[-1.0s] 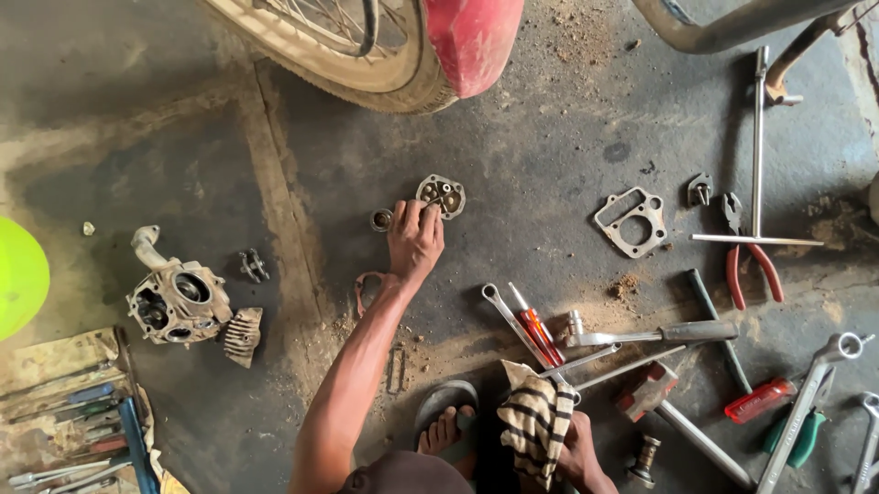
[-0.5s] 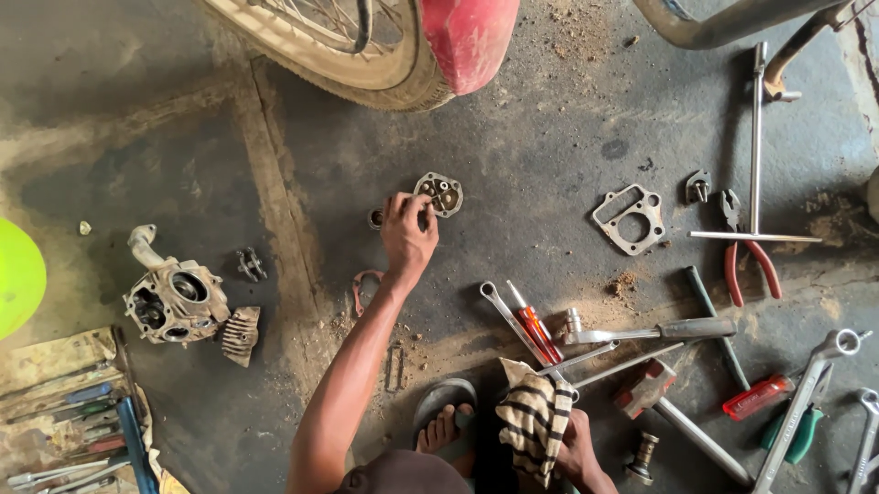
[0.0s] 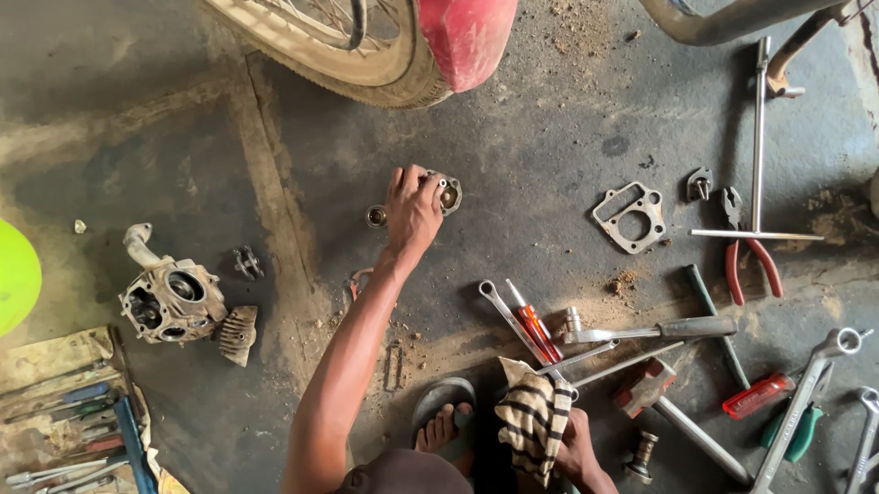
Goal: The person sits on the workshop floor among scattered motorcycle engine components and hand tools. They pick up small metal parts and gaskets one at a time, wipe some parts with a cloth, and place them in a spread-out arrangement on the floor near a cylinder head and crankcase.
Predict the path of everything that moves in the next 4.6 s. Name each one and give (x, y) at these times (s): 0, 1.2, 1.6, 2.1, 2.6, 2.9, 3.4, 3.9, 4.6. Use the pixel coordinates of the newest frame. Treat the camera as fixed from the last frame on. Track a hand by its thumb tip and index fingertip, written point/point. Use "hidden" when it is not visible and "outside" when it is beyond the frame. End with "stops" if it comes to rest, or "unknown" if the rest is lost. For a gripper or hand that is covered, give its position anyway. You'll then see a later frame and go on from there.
round metal engine cover: (439, 193) (439, 193) (439, 193) (439, 193) (439, 193) (439, 193) (435, 198) (315, 259) (260, 294)
left hand: (442, 188)/(441, 177) (428, 203)/(421, 191) (437, 187)/(434, 178) (438, 185)/(434, 183) (431, 188)/(428, 179) (444, 189)/(418, 163) (456, 215)/(415, 175) (343, 261)/(293, 242) (286, 298)/(239, 283)
right hand: (534, 427)/(529, 421) (534, 425)/(530, 420) (531, 429)/(527, 414) (529, 430)/(523, 412) (530, 431)/(527, 415) (529, 431)/(524, 413) (521, 437)/(516, 411) (529, 420)/(524, 406) (544, 405)/(541, 397)

